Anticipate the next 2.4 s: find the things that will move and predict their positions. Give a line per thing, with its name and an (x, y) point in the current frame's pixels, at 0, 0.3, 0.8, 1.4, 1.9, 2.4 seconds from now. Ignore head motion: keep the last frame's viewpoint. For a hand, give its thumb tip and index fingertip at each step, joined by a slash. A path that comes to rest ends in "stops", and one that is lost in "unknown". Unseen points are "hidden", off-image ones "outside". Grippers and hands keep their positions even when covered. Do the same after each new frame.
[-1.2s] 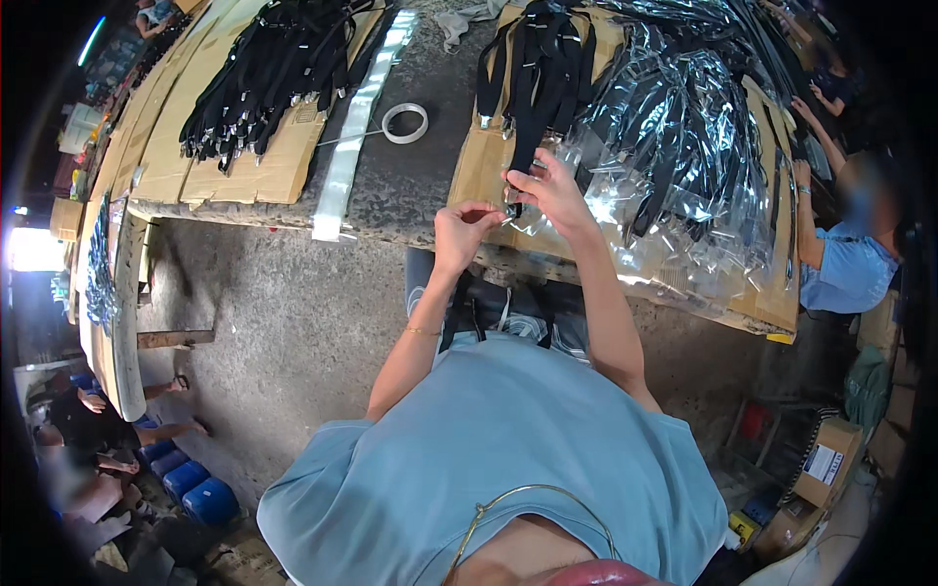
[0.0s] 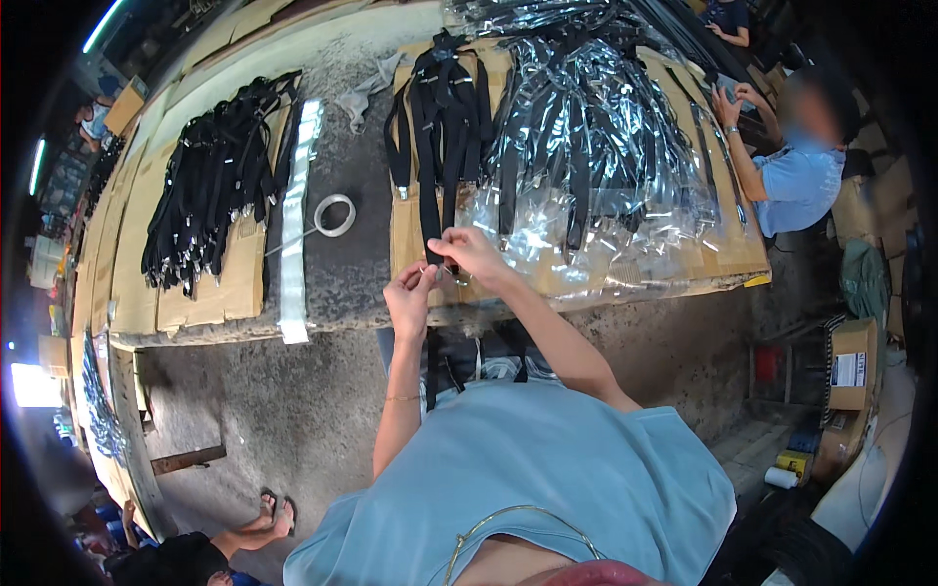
black suspender strap with metal clip: (429, 212) (424, 203) (423, 198) (424, 211) (443, 213) (445, 234)
left hand: (433, 268)/(431, 263) (428, 263)/(415, 261) (430, 255)/(420, 253) (429, 229)/(415, 229) (440, 200)/(419, 210) (437, 199)/(423, 207)
right hand: (432, 244)/(441, 257) (427, 228)/(430, 238) (426, 220)/(428, 211) (424, 206)/(429, 206) (436, 178)/(436, 178) (440, 184)/(439, 187)

